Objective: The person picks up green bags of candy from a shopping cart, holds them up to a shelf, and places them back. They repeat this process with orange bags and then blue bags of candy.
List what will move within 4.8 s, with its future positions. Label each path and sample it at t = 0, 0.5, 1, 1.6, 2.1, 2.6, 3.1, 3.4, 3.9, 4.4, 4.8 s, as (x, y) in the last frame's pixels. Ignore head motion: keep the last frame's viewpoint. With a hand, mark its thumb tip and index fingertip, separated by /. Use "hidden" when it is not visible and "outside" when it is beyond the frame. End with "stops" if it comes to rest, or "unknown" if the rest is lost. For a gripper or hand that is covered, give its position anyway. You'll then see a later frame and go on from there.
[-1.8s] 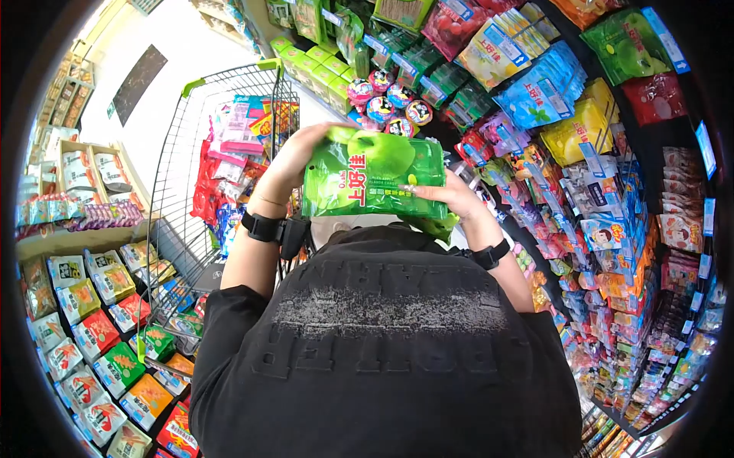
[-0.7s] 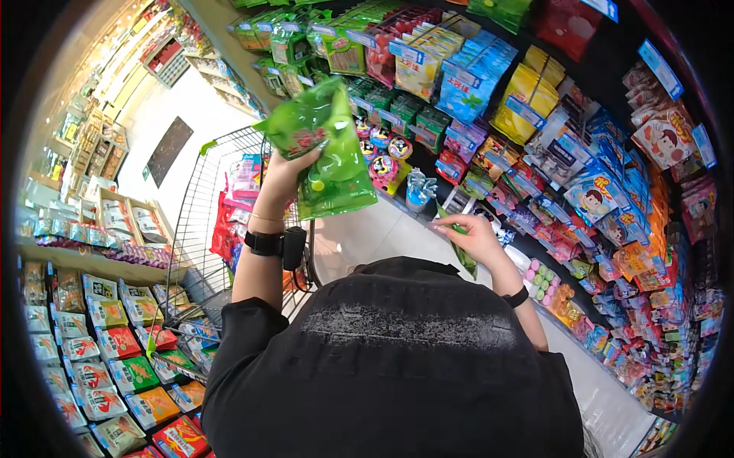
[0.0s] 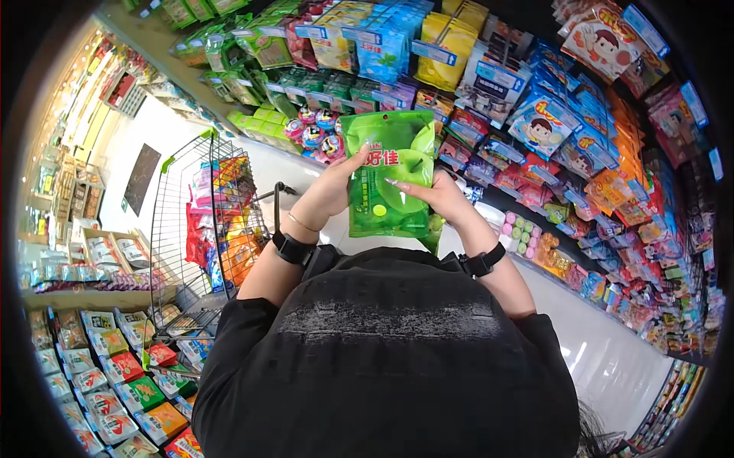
green apple candy bag: (389, 174) (345, 169) (305, 172) (230, 111) (221, 97) (217, 104) (208, 130) (210, 135) (213, 143) (234, 113) (326, 35)
green apple candy bag: (434, 229) (425, 201) (327, 135) (250, 116) outside outside outside outside outside outside outside
left hand: (368, 151)/(384, 151) (326, 169)/(345, 157) (286, 152)/(315, 132) (224, 121)/(246, 113) (204, 90)/(217, 77) (192, 106)/(208, 89) (181, 137)/(194, 119) unknown
right hand: (401, 191)/(394, 180) (423, 185)/(418, 163) (321, 82)/(306, 73) (255, 129)/(262, 110) (348, 6)/outside outside outside outside outside outside (333, 1)/(331, 0)

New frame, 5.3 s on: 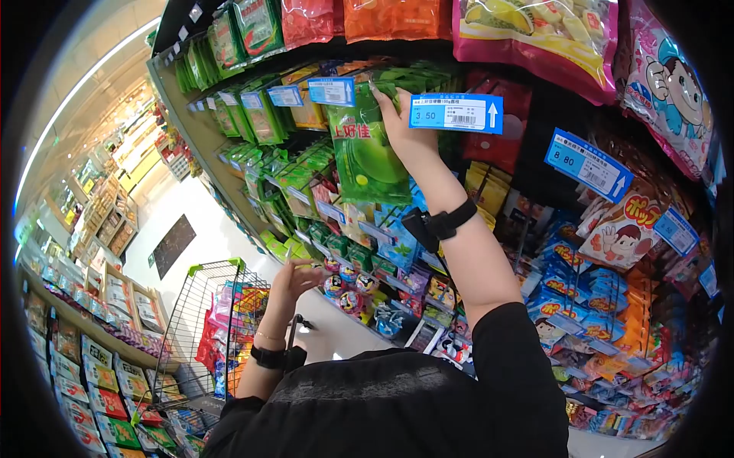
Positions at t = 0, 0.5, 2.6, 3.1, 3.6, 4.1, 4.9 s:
orange pineapple candy bag: hidden hidden (205, 385) (205, 385) (211, 387) (208, 382) (125, 367)
left hand: (288, 259)/(312, 263) (245, 297)/(270, 300) (182, 433)/(171, 422) (177, 433)/(169, 421) (177, 433)/(170, 423) (177, 432)/(169, 423) (120, 394)/(133, 378)
right hand: (377, 98)/(394, 91) (376, 98)/(391, 105) (183, 379)/(185, 382) (224, 389)/(216, 396) (226, 394)/(224, 396) (224, 385)/(225, 379) (117, 336)/(118, 340)

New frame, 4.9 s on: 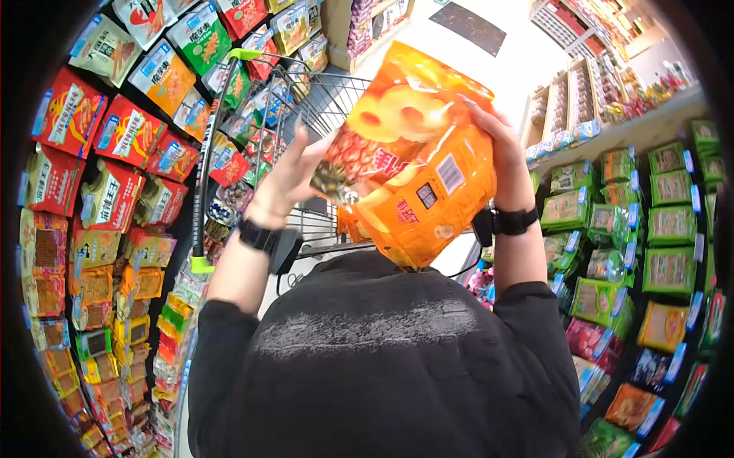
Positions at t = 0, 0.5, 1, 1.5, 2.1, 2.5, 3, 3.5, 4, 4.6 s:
orange pineapple candy bag: (430, 200) (360, 275) (503, 227) (438, 257) (515, 283) (540, 279) (555, 186) (654, 271) (527, 293) (529, 425)
orange pineapple candy bag: (464, 97) (426, 175) (383, 198) (458, 198) (451, 194) (447, 192) (443, 189) (457, 185) hidden hidden
orange pineapple candy bag: (384, 128) (359, 175) (345, 198) hidden hidden hidden (404, 194) (414, 180) (484, 244) (499, 369)
left hand: (301, 127)/(358, 127) (342, 209)/(360, 201) (336, 204)/(354, 197) (393, 227)/(399, 206) (460, 277)/(459, 246) (466, 259)/(462, 233) (404, 222)/(397, 199) (402, 188)/(405, 175) (478, 284)/(494, 258) (493, 392)/(511, 379)
right hand: (472, 107)/(452, 93) (425, 201)/(411, 186) (483, 249)/(492, 219) (420, 281)/(416, 244) (488, 254)/(493, 233) (518, 245)/(517, 223) (552, 154)/(553, 152) (627, 205)/(626, 179) (550, 237)/(546, 232) (500, 406)/(513, 402)

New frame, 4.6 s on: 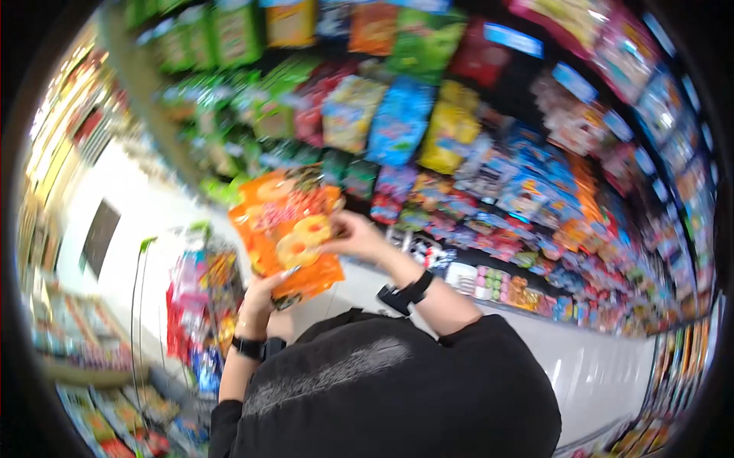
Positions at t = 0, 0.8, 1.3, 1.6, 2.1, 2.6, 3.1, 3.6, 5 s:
orange pineapple candy bag: (292, 232) (524, 184) (479, 138) (382, 114) (319, 64) (355, 30) (389, 29) (400, 24) (365, 21)
orange pineapple candy bag: hidden (451, 187) (383, 175) (311, 165) (245, 160) (249, 152) (237, 122) (250, 121) (239, 140)
orange pineapple candy bag: (265, 272) (414, 206) (350, 200) (275, 191) (217, 180) (224, 164) (217, 139) (230, 138) (213, 157)
left hand: (289, 273)/(286, 245) (413, 224)/(409, 208) (350, 222)/(345, 206) (273, 211)/(273, 197) (213, 197)/(219, 186) (220, 179)/(228, 175) (213, 149)/(222, 150) (229, 147)/(235, 150) (215, 176)/(222, 172)
right hand: (321, 246)/(322, 226) (513, 207)/(499, 195) (471, 164)/(462, 158) (398, 148)/(389, 142) (344, 87)/(346, 83) (350, 61)/(351, 59) (363, 49)/(359, 49) (372, 35)/(369, 41) (369, 21)/(376, 32)

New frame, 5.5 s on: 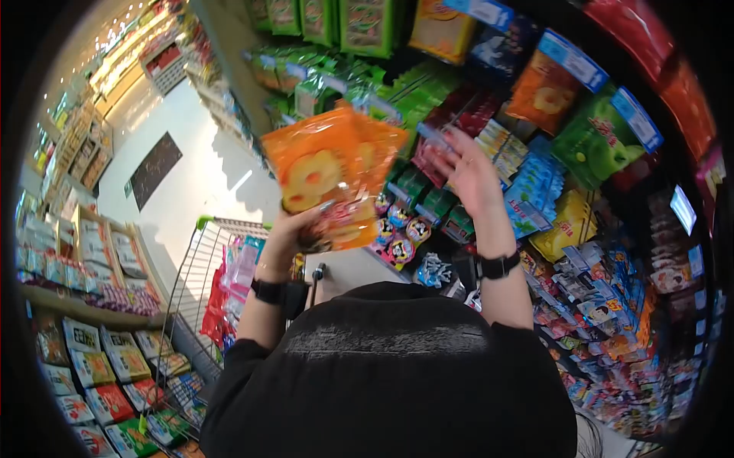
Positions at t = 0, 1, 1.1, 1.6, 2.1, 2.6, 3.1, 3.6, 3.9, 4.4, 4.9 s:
orange pineapple candy bag: (373, 160) (451, 300) (464, 303) (567, 356) (569, 348) (558, 355) (546, 341) (524, 338) (523, 340) (508, 348) (489, 349)
orange pineapple candy bag: (321, 183) (404, 293) (419, 302) (473, 327) (527, 369) (534, 374) (517, 377) hidden hidden hidden hidden
left hand: (319, 210)/(320, 187) (401, 294)/(414, 272) (412, 290)/(419, 281) (465, 305)/(465, 308) (533, 334)/(541, 336) (543, 334)/(550, 332) (522, 312)/(538, 310) unknown
right hand: (471, 148)/(460, 132) (450, 257)/(454, 254) (471, 267)/(471, 265) (588, 335)/(590, 332) (593, 366)/(589, 358) (547, 384)/(560, 375) (538, 377)/(548, 364) (504, 387)/(500, 387) (543, 368)/(534, 365) (521, 378)/(515, 379) (505, 349)/(505, 338)

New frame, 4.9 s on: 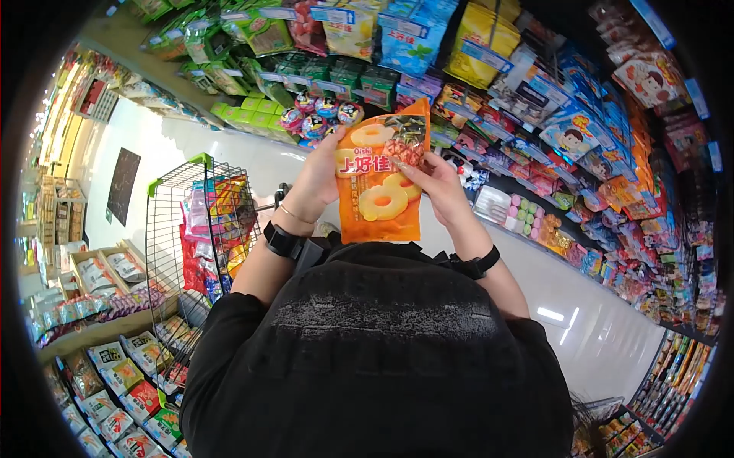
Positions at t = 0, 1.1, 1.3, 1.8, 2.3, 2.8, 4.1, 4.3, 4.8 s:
orange pineapple candy bag: (381, 177) outside outside outside outside outside outside outside outside
orange pineapple candy bag: hidden (198, 140) (194, 139) (207, 117) (231, 97) (232, 99) (179, 136) (184, 134) (202, 120)
left hand: (344, 127)/(371, 129) (169, 142)/(189, 132) (164, 142)/(185, 130) (171, 123)/(196, 110) (187, 101)/(210, 88) (188, 104)/(214, 90) (150, 141)/(171, 129) (156, 138)/(177, 128) (190, 110)/(202, 116)
right hand: (403, 172)/(404, 161) outside outside outside outside outside outside outside outside

